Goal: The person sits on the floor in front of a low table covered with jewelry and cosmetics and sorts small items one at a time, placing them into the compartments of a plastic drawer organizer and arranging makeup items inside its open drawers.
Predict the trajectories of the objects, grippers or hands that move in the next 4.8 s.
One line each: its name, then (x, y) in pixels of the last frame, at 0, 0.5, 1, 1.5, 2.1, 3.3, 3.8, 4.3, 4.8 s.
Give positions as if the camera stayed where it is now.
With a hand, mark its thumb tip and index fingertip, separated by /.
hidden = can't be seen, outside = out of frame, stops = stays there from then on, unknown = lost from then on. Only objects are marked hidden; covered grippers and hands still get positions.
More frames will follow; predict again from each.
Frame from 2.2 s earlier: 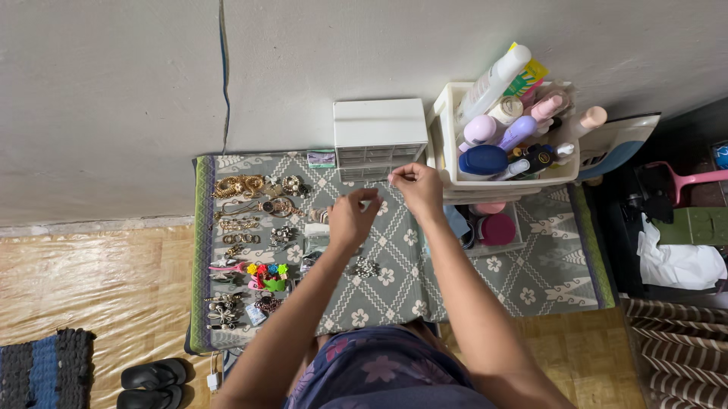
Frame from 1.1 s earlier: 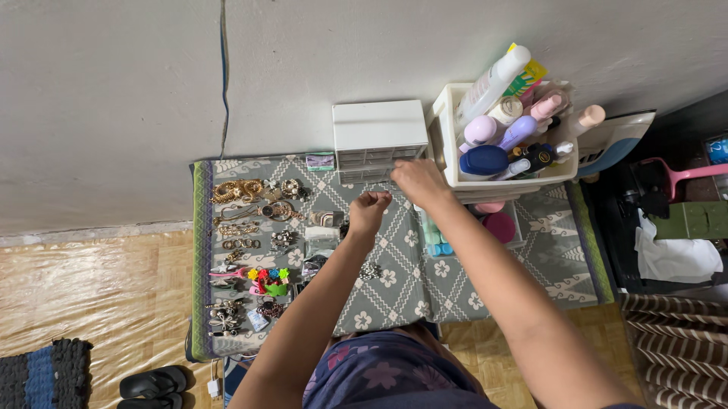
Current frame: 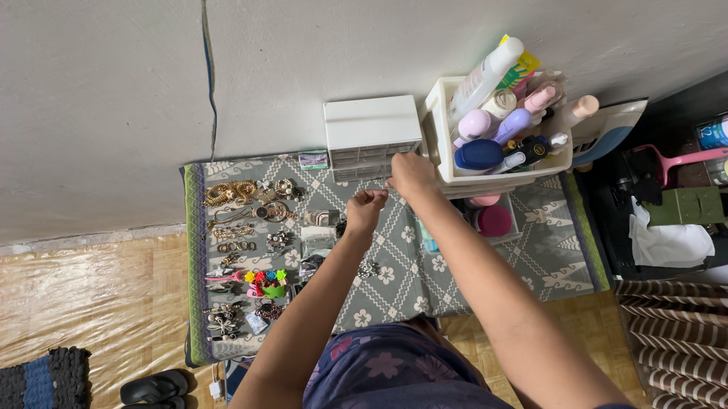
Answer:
left hand: (386, 191)/(385, 195) (386, 193)/(386, 196) (386, 195)/(386, 196) (388, 194)/(387, 198) (385, 190)/(384, 194) (364, 247)/(361, 244) (350, 264)/(349, 268) (354, 280)/(350, 273) (349, 277)/(350, 277)
right hand: (388, 185)/(397, 178) (395, 175)/(392, 172) (397, 176)/(394, 179) (395, 177)/(398, 175) (392, 178)/(398, 175) (376, 233)/(369, 226) (364, 257)/(360, 252) (364, 274)/(356, 254) (367, 264)/(363, 248)

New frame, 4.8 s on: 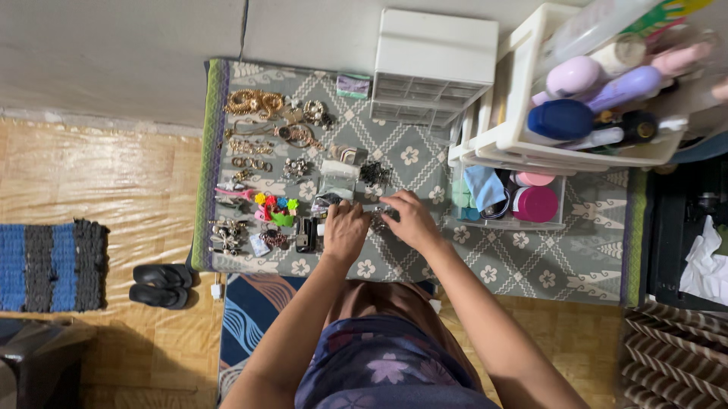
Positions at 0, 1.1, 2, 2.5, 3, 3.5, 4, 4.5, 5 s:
small clear organizer drawer: (441, 130) (436, 123) (431, 116) (429, 116) (429, 132) (434, 124) hidden hidden hidden
left hand: (362, 225)/(363, 225) (393, 176)/(393, 167) (411, 200)/(414, 188) (401, 187)/(397, 173) (396, 184)/(394, 171) (403, 158)/(402, 146) (419, 149)/(424, 137) (423, 146)/(426, 135) (426, 145)/(427, 136)
right hand: (383, 216)/(382, 199) (435, 122)/(442, 109) (435, 170)/(433, 163) (435, 90)/(434, 92) (430, 138)/(427, 144) (425, 138)/(425, 130) (423, 127)/(425, 129) (413, 119)/(426, 120) (413, 118)/(425, 119)

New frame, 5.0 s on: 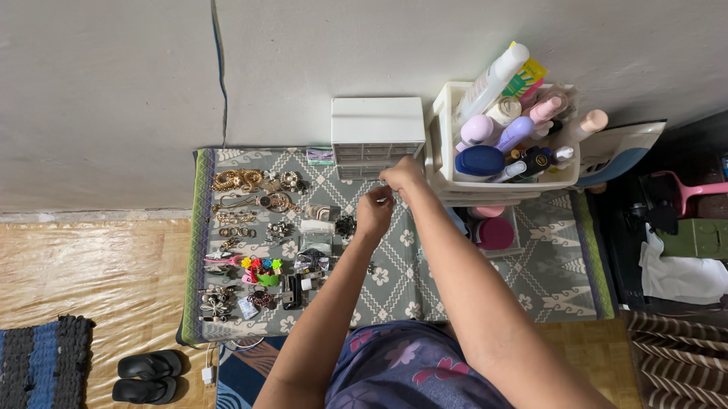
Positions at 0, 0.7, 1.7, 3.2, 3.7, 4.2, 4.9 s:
left hand: (393, 196)/(393, 188) (391, 197)/(390, 186) (387, 199)/(389, 188) (346, 264)/(349, 265) (361, 250)/(361, 247) (372, 250)/(372, 245) (422, 259)/(428, 252)
right hand: (378, 175)/(389, 174) (412, 170)/(408, 173) (406, 178)/(405, 179) (386, 244)/(383, 242) (401, 191)/(401, 185) (391, 192)/(391, 179) (464, 265)/(458, 252)

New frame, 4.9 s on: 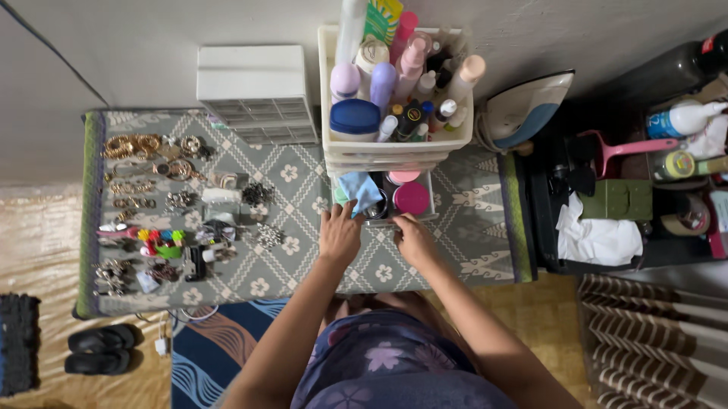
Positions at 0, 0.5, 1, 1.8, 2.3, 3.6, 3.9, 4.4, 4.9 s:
light blue cloth: (359, 191) (364, 190) (317, 243) (319, 262) (324, 257) (305, 274) stops
mint green contact lens case: (347, 206) (347, 206) (347, 206) (347, 206) (347, 206) (315, 217) (283, 263) (287, 268) (282, 272)
left hand: (353, 228)/(361, 220) (360, 207)/(360, 202) (306, 236)/(297, 228) (310, 266)/(297, 263) (339, 243)/(331, 237) (294, 255)/(292, 249) (289, 273)/(280, 264) (297, 273)/(288, 264) (297, 251)/(293, 243)
right hand: (397, 233)/(392, 220) (396, 223)/(388, 214) (332, 236)/(327, 218) (338, 254)/(338, 236) (351, 207)/(347, 194) (324, 217)/(326, 198) (297, 266)/(298, 246) (303, 270)/(302, 253) (327, 218)/(326, 208)

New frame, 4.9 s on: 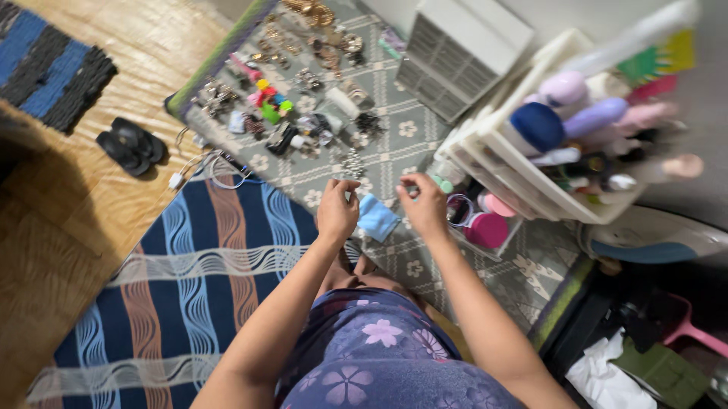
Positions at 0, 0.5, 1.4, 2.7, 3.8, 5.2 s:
blue contact lens case: (422, 203) (418, 201) (366, 184) hidden hidden (350, 192)
mint green contact lens case: (442, 184) (442, 184) (442, 184) hidden (443, 181) (374, 191)
left hand: (353, 194)/(356, 186) (391, 202)/(396, 198) (334, 194)/(333, 182) (379, 188)/(384, 177) (352, 183)/(358, 175) (345, 191)/(357, 182)
right hand: (399, 189)/(404, 181) (416, 209)/(422, 203) (370, 188)/(375, 181) (417, 186)/(420, 183) (434, 189)/(449, 179) (374, 203)/(381, 189)

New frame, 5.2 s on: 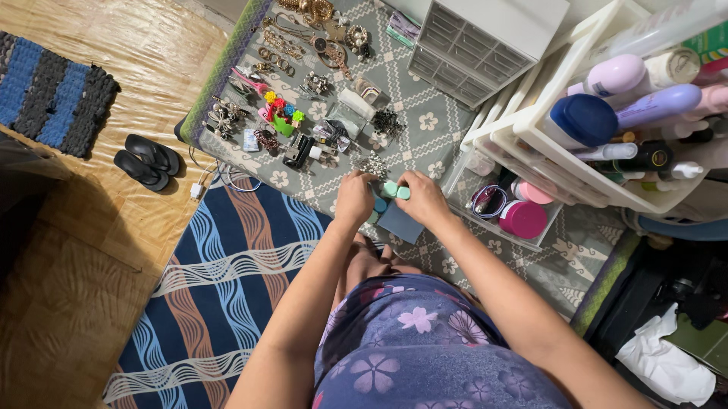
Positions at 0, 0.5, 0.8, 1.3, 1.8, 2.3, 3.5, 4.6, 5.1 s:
purple and black bangles: (488, 201) (488, 201) (488, 201) (488, 201) (484, 204) (425, 216) (407, 228) stops
translucent white contact lens case: (481, 165) (481, 165) (481, 165) (481, 165) (481, 165) (481, 165) (481, 165) (469, 186) (404, 174)
left hand: (366, 189)/(376, 178) (363, 185)/(373, 175) (358, 182)/(365, 174) (407, 184)/(419, 177) (434, 194)/(445, 188) (410, 200)/(413, 188) (419, 203)/(416, 198) (393, 166)/(394, 158) (371, 182)/(383, 172)
right hand: (397, 198)/(402, 183) (390, 195)/(393, 179) (383, 199)/(389, 181) (474, 187)/(474, 175) (478, 190)/(479, 186) (433, 200)/(435, 192) (457, 189)/(461, 172) (458, 193)/(471, 179) (405, 184)/(405, 162)

